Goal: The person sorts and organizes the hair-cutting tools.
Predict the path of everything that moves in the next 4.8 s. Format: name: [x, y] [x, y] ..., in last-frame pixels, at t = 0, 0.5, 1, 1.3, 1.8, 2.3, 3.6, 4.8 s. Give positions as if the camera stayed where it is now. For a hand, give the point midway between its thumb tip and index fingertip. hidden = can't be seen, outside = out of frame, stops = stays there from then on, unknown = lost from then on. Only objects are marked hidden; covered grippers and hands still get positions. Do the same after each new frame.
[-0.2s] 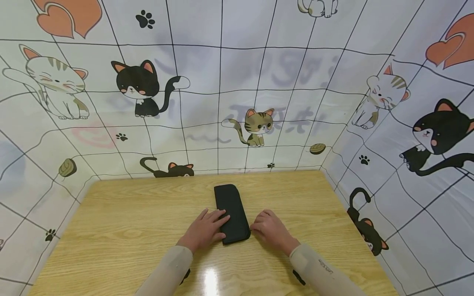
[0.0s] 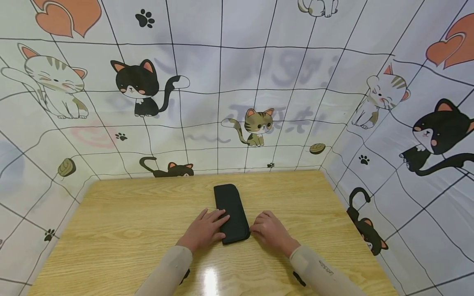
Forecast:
right hand: [253, 232] [252, 237] [249, 241] [246, 243] [241, 246] [234, 247] [233, 247] unknown

